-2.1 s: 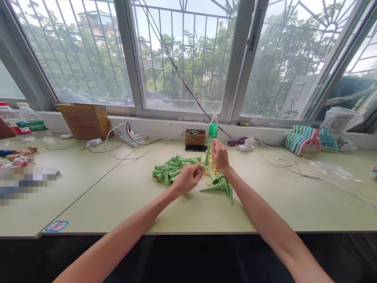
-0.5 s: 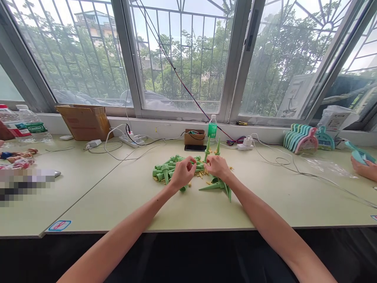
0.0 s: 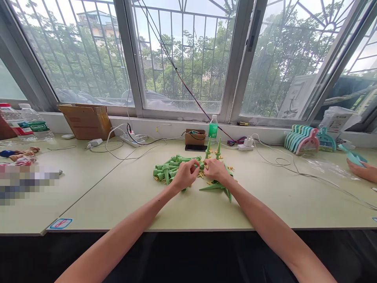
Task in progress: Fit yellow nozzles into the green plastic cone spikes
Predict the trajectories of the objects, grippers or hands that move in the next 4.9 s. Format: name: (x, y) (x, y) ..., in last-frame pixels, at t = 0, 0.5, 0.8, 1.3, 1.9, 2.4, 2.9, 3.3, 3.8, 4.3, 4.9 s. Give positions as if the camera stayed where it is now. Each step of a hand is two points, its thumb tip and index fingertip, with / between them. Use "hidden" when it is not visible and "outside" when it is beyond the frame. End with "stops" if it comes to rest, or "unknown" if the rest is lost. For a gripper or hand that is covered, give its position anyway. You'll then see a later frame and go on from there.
green plastic cone spike: hidden hidden hidden hidden hidden hidden hidden (193, 170) (202, 165) (200, 165) (199, 168)
left hand: (199, 168)/(200, 170) (176, 162)/(178, 159) (172, 167)/(175, 162) (172, 168)/(176, 163) (172, 166)/(178, 162) (183, 156)/(187, 156) (187, 156)/(189, 154) (188, 162)/(193, 165) (201, 172)/(206, 162) (199, 168)/(201, 166) (201, 171)/(200, 171)
right hand: (206, 169)/(206, 167) (209, 163)/(209, 164) (211, 161)/(211, 164) (209, 162)/(210, 165) (209, 161)/(209, 165) (191, 170)/(191, 171) (190, 177)/(184, 173) (192, 175)/(189, 171) (203, 165)/(202, 168) (230, 145)/(228, 153) (224, 164)/(228, 167)

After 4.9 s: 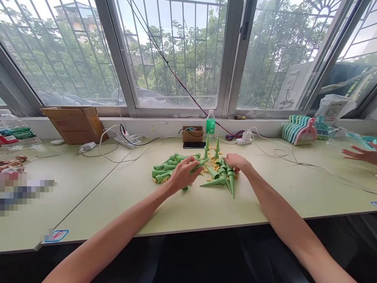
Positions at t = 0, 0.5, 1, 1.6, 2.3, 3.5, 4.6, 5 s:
green plastic cone spike: (232, 182) (232, 182) (232, 182) (232, 189) (217, 168) hidden hidden hidden
right hand: (223, 159)/(227, 162) (220, 161)/(223, 163) (223, 157)/(228, 161) (229, 183)/(231, 176) (219, 160)/(224, 162) (234, 158)/(231, 157) (205, 178)/(209, 179) (206, 174)/(209, 179)

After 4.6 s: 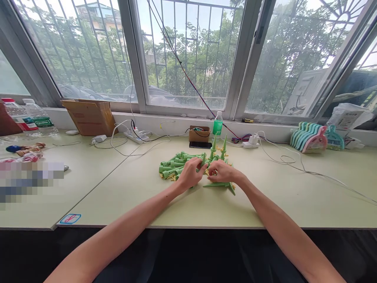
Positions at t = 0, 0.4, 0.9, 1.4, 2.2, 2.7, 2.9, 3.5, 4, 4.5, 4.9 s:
green plastic cone spike: (203, 161) (202, 161) (192, 154) (196, 157) (198, 159) (200, 161) (201, 160) (197, 156) (201, 160) (204, 162) (204, 161)
small yellow nozzle: (209, 171) (207, 169) (206, 164) (204, 158) (203, 160) (203, 160) (203, 160) (204, 159) (205, 160) (207, 158) hidden
left hand: (207, 165)/(200, 171) (206, 165)/(200, 171) (198, 156)/(198, 159) (200, 159)/(201, 159) (202, 161)/(203, 161) (204, 163)/(205, 165) (204, 164)/(205, 165) (201, 159)/(201, 160) (204, 163)/(203, 165) (203, 165)/(203, 158) (202, 158)/(202, 158)
right hand: (210, 178)/(214, 179) (211, 174)/(214, 179) (208, 162)/(209, 165) (207, 160)/(206, 162) (206, 161)/(203, 163) (206, 162)/(205, 165) (207, 161)/(206, 166) (205, 161)/(204, 159) (207, 159)/(210, 166) (209, 156)/(212, 164) (210, 155)/(210, 163)

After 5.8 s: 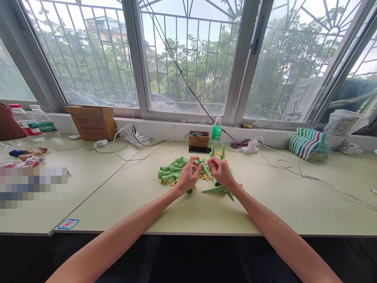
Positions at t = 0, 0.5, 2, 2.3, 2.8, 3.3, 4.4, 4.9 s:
green plastic cone spike: (206, 169) (205, 172) (203, 167) (201, 159) (203, 161) (201, 164) (205, 167) (206, 170)

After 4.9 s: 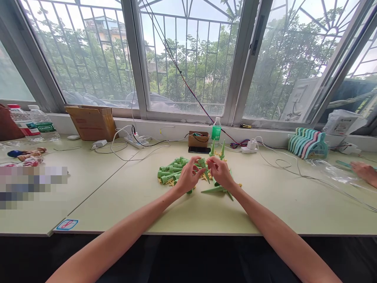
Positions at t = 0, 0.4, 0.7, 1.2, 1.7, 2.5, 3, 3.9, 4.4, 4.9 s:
green plastic cone spike: (206, 171) (202, 164) (203, 162) (203, 163) (202, 163) (198, 163) (198, 163) (204, 167) (203, 169) (203, 163)
left hand: (205, 169)/(202, 160) (204, 169)/(204, 161) (204, 167)/(201, 159) (199, 160)/(201, 162) (204, 167)/(201, 158) (201, 167)/(200, 162) (201, 168)/(201, 165) (202, 163)/(201, 163) (206, 170)/(202, 165) (206, 168)/(201, 159)

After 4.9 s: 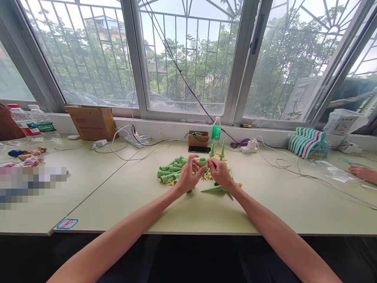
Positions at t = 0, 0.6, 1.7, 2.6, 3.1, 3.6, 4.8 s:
left hand: (206, 168)/(200, 158) (197, 159)/(205, 177) (207, 172)/(205, 167) (205, 171)/(205, 167) (203, 165)/(202, 158) (204, 164)/(202, 160) (198, 158)/(204, 177)

